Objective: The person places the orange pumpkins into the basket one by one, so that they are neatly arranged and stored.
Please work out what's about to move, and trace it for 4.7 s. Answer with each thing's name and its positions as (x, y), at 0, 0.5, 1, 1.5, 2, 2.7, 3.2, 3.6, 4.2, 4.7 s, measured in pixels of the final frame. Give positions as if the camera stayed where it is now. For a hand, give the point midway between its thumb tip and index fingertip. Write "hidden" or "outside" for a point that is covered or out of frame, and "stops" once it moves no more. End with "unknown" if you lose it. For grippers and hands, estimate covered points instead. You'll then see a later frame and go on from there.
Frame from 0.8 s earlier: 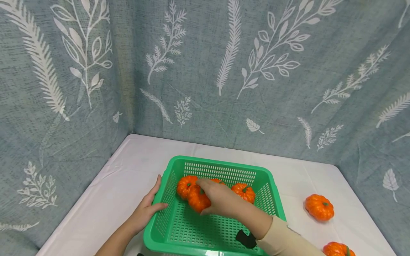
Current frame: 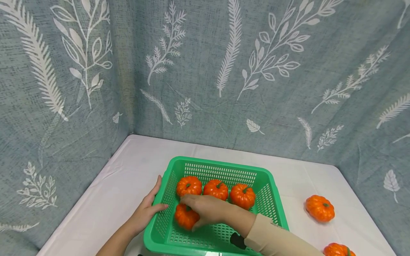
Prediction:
right hand: (179, 213) (176, 216) (177, 213) (195, 198) (220, 182) (264, 172) (296, 176) (306, 182) (309, 200) (311, 204)

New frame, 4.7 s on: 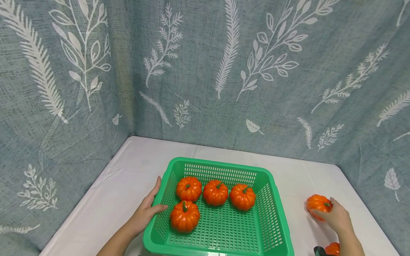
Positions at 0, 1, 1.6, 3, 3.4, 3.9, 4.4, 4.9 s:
small orange pumpkin: (319, 207) (321, 197) (308, 184) (267, 171) (248, 177) (230, 189) (218, 209) (216, 215)
right hand: (311, 202) (310, 192) (299, 180) (257, 169) (241, 175) (222, 188) (210, 206) (208, 211)

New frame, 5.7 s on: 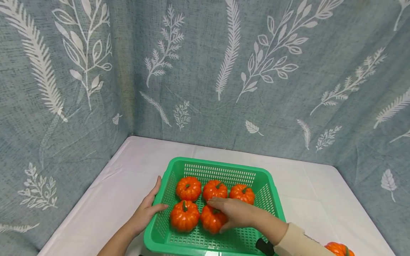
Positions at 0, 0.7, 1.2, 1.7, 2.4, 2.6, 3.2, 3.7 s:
right hand: (205, 214) (206, 216) (207, 216) (207, 216) (225, 195) (232, 194) (250, 197) (267, 202)

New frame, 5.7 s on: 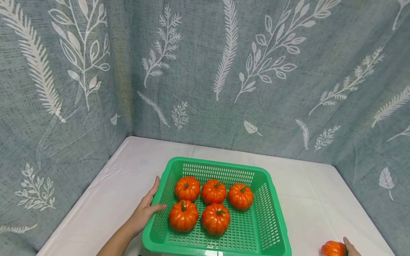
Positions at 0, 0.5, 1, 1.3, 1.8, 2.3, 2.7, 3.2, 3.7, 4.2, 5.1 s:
small orange pumpkin: (334, 250) (332, 239) (331, 233) (319, 227) (314, 223) (315, 223) (317, 207) (299, 192) (264, 198) (251, 214) (249, 227)

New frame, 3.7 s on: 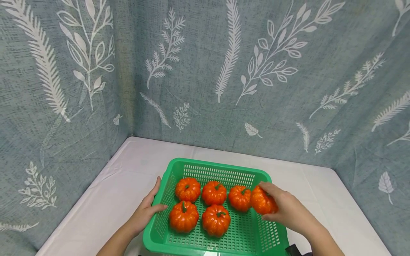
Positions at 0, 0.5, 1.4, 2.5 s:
small orange pumpkin: (264, 200) (252, 216) (249, 229) hidden
right hand: (251, 198) (238, 214) (237, 228) unknown

